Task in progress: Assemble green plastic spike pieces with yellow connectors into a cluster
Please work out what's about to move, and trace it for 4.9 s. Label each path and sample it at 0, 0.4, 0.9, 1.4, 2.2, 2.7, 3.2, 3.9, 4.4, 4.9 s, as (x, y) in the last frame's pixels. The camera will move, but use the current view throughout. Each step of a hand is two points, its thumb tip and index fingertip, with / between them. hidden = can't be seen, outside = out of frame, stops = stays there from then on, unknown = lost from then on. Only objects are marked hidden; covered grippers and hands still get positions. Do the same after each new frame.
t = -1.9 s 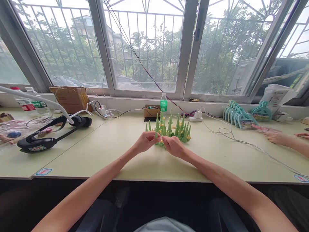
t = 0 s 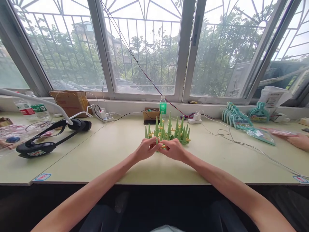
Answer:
small yellow connector: hidden hidden (149, 142) (149, 141) (150, 145) (154, 151) (158, 155) (158, 155) (159, 154) (160, 142)
left hand: (161, 144)/(158, 147) (159, 147)/(157, 145) (150, 131)/(146, 139) (151, 142)/(151, 143) (151, 147)/(151, 145) (155, 153)/(153, 150) (163, 150)/(162, 146) (157, 137)/(149, 141) (159, 139)/(149, 143) (158, 139)/(154, 143)
right hand: (158, 148)/(160, 149) (160, 148)/(158, 146) (175, 127)/(177, 129) (173, 136)/(175, 137) (173, 129)/(173, 132) (166, 137)/(169, 141) (166, 137)/(167, 142) (159, 150)/(158, 149) (161, 155)/(160, 155) (161, 146)/(161, 147)

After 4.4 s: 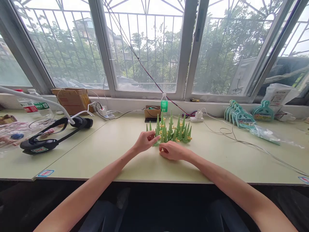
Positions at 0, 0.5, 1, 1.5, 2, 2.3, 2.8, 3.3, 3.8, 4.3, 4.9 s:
small yellow connector: (160, 152) (161, 140) (161, 137) (161, 136) (161, 137) (162, 138) (161, 137) (161, 140) hidden hidden hidden
left hand: (160, 137)/(151, 141) (160, 137)/(155, 140) (161, 136)/(158, 139) (160, 135)/(158, 138) (160, 135)/(158, 139) (161, 136)/(158, 139) (161, 135)/(158, 139) (162, 139)/(159, 140) (156, 130)/(158, 133) (159, 137)/(159, 147) (163, 143)/(159, 141)
right hand: (162, 153)/(161, 153) (162, 144)/(162, 145) (164, 138)/(163, 140) (164, 138)/(164, 139) (164, 137)/(164, 140) (164, 137)/(164, 141) (163, 136)/(164, 141) (163, 138)/(169, 145) (166, 134)/(170, 142) (166, 135)/(167, 141) (165, 136)/(171, 143)

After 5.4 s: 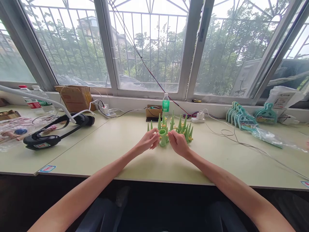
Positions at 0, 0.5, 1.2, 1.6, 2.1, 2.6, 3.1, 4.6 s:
left hand: (159, 133)/(159, 137) (160, 134)/(162, 152) (164, 145)/(161, 145) (158, 132)/(162, 136) (162, 136)/(160, 148) (164, 142)/(160, 143) (162, 138)/(163, 136) (164, 143)/(161, 144)

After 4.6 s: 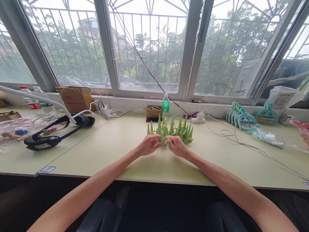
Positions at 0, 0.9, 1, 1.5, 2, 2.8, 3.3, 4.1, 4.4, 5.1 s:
left hand: (165, 144)/(161, 145) (162, 137)/(161, 149) (162, 138)/(161, 148) (166, 145)/(161, 145) (165, 148)/(160, 142) (162, 140)/(160, 148) (164, 145)/(163, 147) (162, 136)/(157, 141) (164, 139)/(160, 148) (165, 144)/(162, 144)

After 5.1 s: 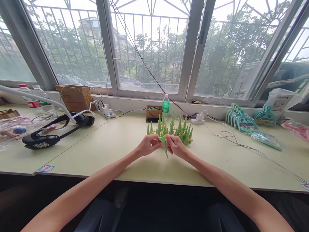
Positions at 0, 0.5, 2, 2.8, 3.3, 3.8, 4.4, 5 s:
left hand: (165, 144)/(162, 145) (163, 144)/(163, 143) (163, 143)/(162, 146) (163, 141)/(157, 146) (162, 142)/(155, 147) (162, 142)/(154, 147) (163, 142)/(154, 147) (154, 139)/(154, 141)
right hand: (166, 135)/(169, 147) (165, 135)/(171, 148) (164, 139)/(170, 146) (159, 146)/(167, 149) (159, 147)/(165, 151) (158, 148)/(164, 151) (159, 147)/(164, 151) (161, 146)/(165, 151)

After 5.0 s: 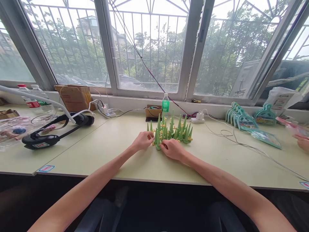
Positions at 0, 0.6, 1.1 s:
left hand: (154, 139)/(154, 140) (151, 143)/(154, 140) (154, 130)/(156, 129)
right hand: (161, 145)/(165, 150) (160, 144)/(165, 148) (164, 138)/(166, 145)

